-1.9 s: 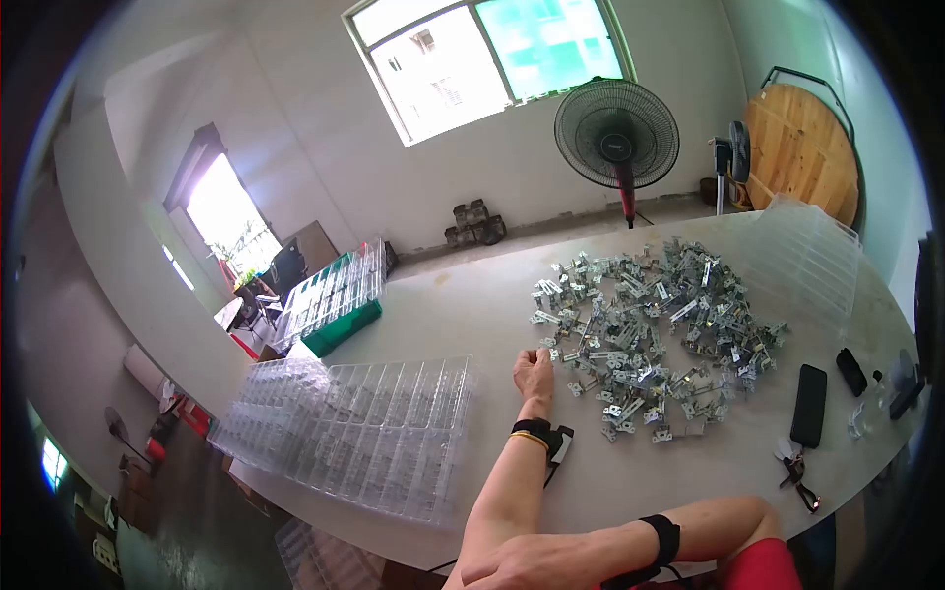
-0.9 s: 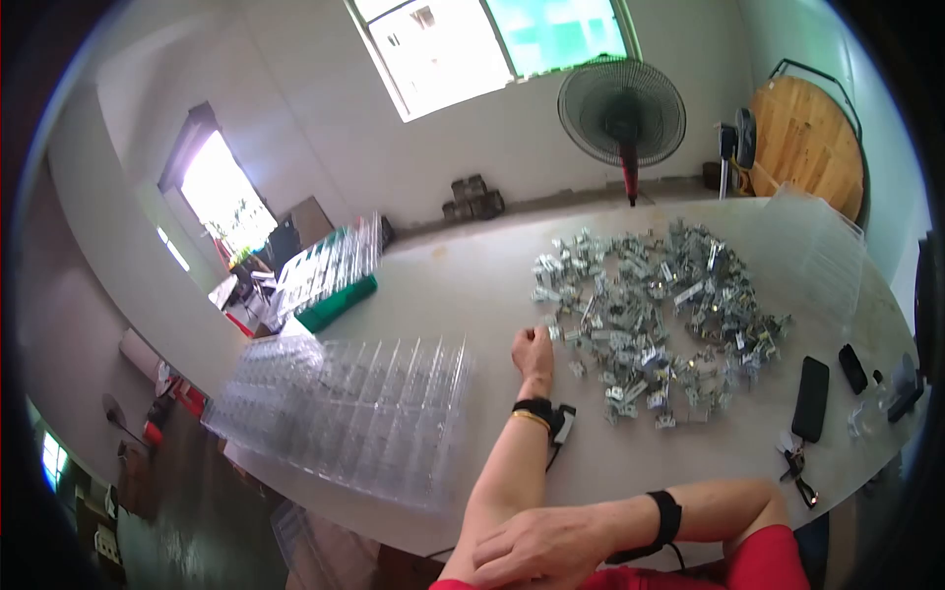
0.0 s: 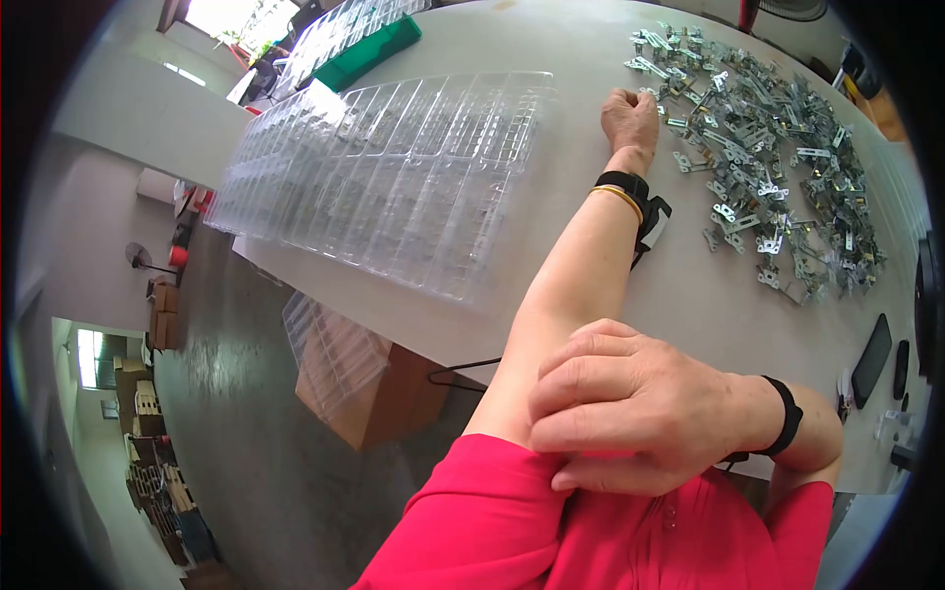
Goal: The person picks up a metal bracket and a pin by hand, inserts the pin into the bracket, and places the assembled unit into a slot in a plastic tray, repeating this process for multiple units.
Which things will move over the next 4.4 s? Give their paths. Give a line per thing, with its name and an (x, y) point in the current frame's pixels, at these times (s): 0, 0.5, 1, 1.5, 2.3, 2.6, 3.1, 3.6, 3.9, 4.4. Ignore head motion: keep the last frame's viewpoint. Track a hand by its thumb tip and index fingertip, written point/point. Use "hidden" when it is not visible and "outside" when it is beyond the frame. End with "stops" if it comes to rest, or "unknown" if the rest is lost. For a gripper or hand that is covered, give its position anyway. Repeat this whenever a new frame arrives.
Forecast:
thin metal pin: hidden hidden (854, 198) hidden hidden (795, 231) (779, 245) (785, 250) (756, 229) (782, 220)
right hand: (557, 476)/(544, 442) (636, 304)/(648, 295) (874, 203)/(864, 201) unknown

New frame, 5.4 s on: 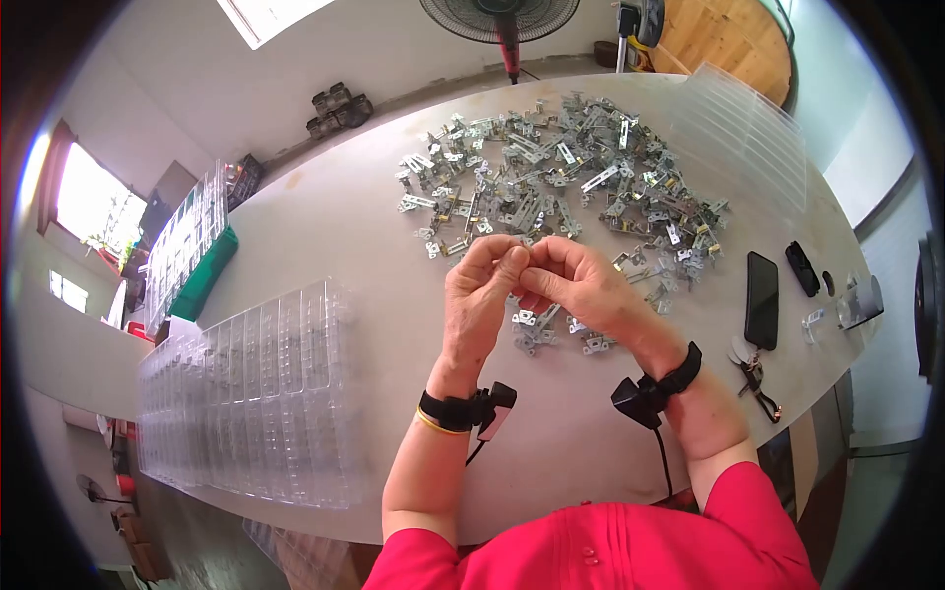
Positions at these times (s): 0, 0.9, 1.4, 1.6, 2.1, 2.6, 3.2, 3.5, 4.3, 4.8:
thin metal pin: hidden (521, 255) (531, 250) (513, 255) (489, 243) (471, 268) (483, 277) (484, 269) (512, 285) (518, 285)
slotted metal bracket: hidden (479, 254) (492, 303) (497, 305) (479, 305) (471, 299) (477, 294) (486, 294) (474, 305) (482, 305)
left hand: (518, 253)/(522, 248) (479, 260)/(476, 248) (489, 274)/(497, 281) (491, 281)/(499, 288) (471, 281)/(486, 284) (463, 275)/(472, 279) (473, 277)/(474, 281) (491, 284)/(489, 286) (467, 280)/(472, 287) (480, 287)/(480, 293)
right hand: (524, 270)/(519, 271) (534, 269)/(526, 267) (537, 266)/(536, 256) (515, 267)/(510, 261) (493, 253)/(493, 251) (486, 271)/(489, 269) (499, 272)/(502, 264) (496, 277)/(495, 276) (520, 286)/(517, 291) (525, 289)/(526, 294)

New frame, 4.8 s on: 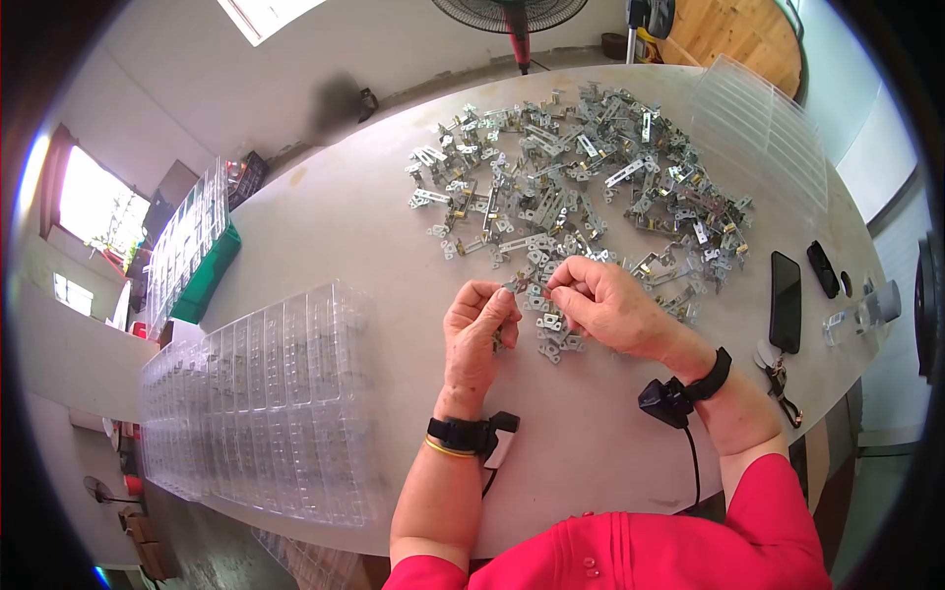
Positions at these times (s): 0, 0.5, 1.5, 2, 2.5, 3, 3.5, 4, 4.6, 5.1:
thin metal pin: (545, 289) (545, 290) (555, 278) (522, 357) (538, 305) (544, 299) (547, 299) (565, 277) (548, 295) (559, 288)
slotted metal bracket: (505, 310) (530, 311) (540, 297) (519, 301) (516, 318) (518, 322) (530, 321) (545, 331) (520, 317) (550, 306)
left hand: (503, 290)/(503, 296) (531, 304)/(530, 307) (540, 308)/(539, 285) (505, 282)/(511, 272) (501, 289)/(514, 276) (513, 289)/(526, 282) (536, 303)/(542, 293) (548, 307)/(556, 301) (508, 294)/(524, 283) (542, 311)/(537, 286)
right hand: (554, 294)/(553, 299) (563, 286)/(553, 296) (566, 293)/(570, 293) (558, 359)/(545, 348) (559, 310)/(566, 305) (563, 300)/(571, 298) (561, 303)/(564, 293) (575, 280)/(578, 279) (567, 295)/(572, 297) (572, 292)/(558, 289)

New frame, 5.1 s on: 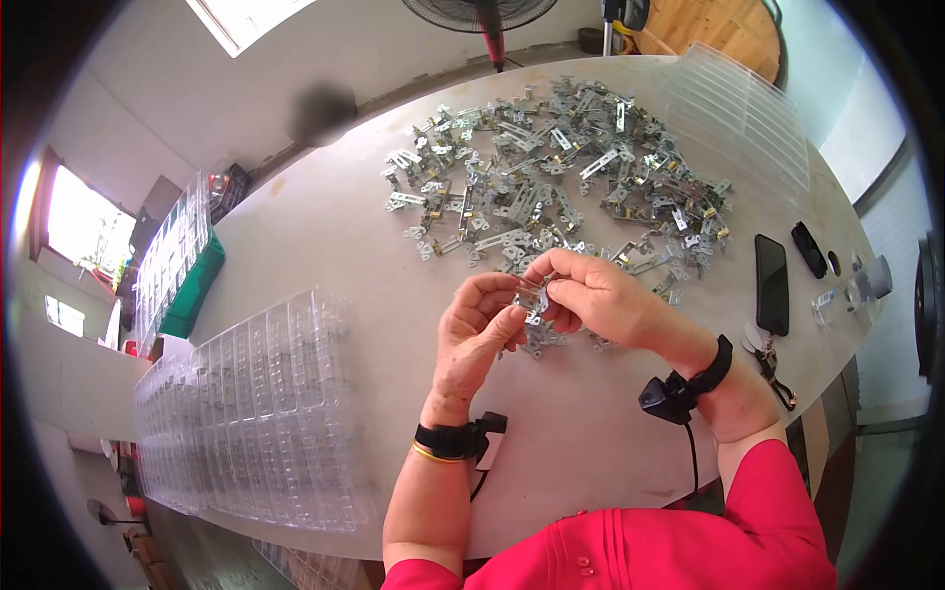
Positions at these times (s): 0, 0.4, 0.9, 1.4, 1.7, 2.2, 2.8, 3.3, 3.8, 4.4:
thin metal pin: (533, 282) (525, 285) (516, 284) (527, 277) (543, 247) (564, 250) (533, 282) (542, 284) (554, 230) (570, 207)
slotted metal bracket: (526, 301) (531, 305) (536, 313) (518, 302) (527, 281) (515, 260) (515, 277) (516, 273) (560, 279) (534, 289)
left hand: (518, 306)/(513, 281) (540, 319)/(525, 283) (550, 327)/(537, 290) (538, 307)/(516, 271) (514, 296)/(526, 292) (511, 289)/(506, 277) (521, 294)/(505, 277) (512, 293)/(500, 279) (548, 301)/(546, 285) (531, 309)/(519, 300)
right hand: (546, 285)/(533, 283) (536, 290)/(534, 293) (533, 285)/(530, 278) (540, 276)/(540, 278) (553, 249)/(553, 255) (560, 255)/(562, 250) (543, 287)/(552, 284) (549, 290)/(555, 288) (565, 236)/(563, 241) (585, 221)/(573, 217)

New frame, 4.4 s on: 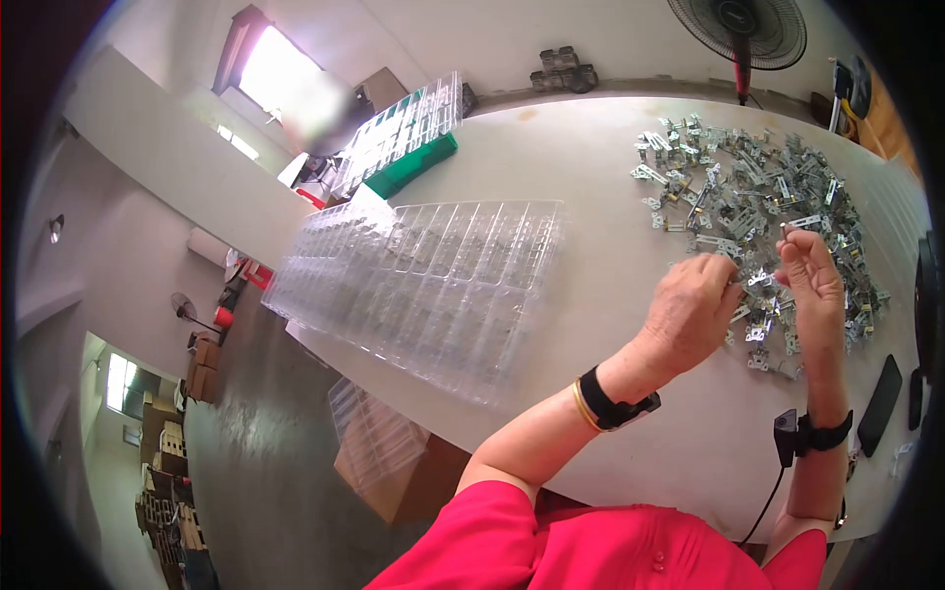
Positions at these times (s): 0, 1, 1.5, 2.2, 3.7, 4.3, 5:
thin metal pin: (784, 232) (756, 263) (792, 239) (824, 233) (631, 442) (624, 437) (629, 456)
slotted metal bracket: (743, 276) (394, 307) hidden hidden hidden hidden hidden
slotted metal bracket: (692, 270) (692, 270) (692, 270) (692, 270) (720, 211) (713, 207) (725, 227)
left hand: (734, 289)/(730, 279) (390, 317)/(384, 317) (529, 270)/(519, 262) (690, 264)/(681, 244) (706, 200)/(716, 199) (697, 199)/(706, 200) (703, 236)/(714, 235)
right hand: (790, 247)/(783, 241) (766, 275)/(760, 273) (798, 262)/(792, 254) (828, 254)/(826, 246) (646, 444)/(645, 443) (637, 437)/(633, 447) (642, 455)/(639, 459)

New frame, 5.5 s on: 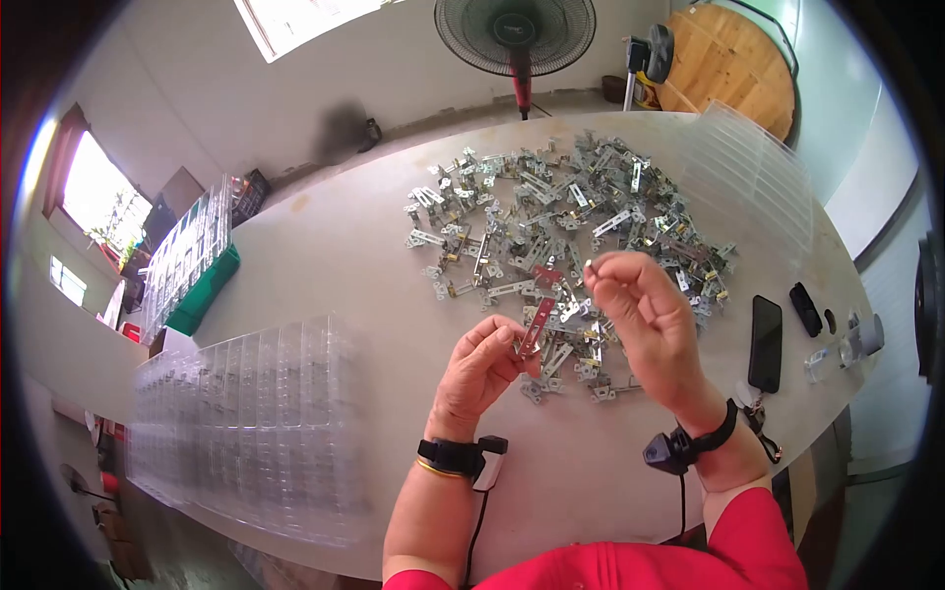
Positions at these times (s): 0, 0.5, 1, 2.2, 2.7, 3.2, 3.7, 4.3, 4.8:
thin metal pin: (589, 267) (577, 281) (568, 279) (552, 321) (549, 328) (551, 314) (553, 320) (553, 329) (556, 320)
slotted metal bracket: (537, 317) (571, 347) (571, 326) (550, 321) (546, 333) (509, 345) (516, 352) (559, 352) (555, 339)
left hand: (501, 328)/(520, 331) (528, 346)/(546, 357) (564, 346)/(562, 321) (533, 323)/(547, 331) (551, 336)/(555, 344) (495, 316)/(524, 331) (507, 321)/(530, 336) (556, 345)/(562, 357) (562, 347)/(557, 341)
right hand: (598, 289)/(593, 289) (589, 292)/(589, 285) (584, 294)/(585, 291) (568, 325)/(570, 308) (566, 331)/(568, 326) (569, 320)/(574, 321) (568, 324)/(575, 323) (564, 327)/(563, 338) (568, 322)/(569, 327)

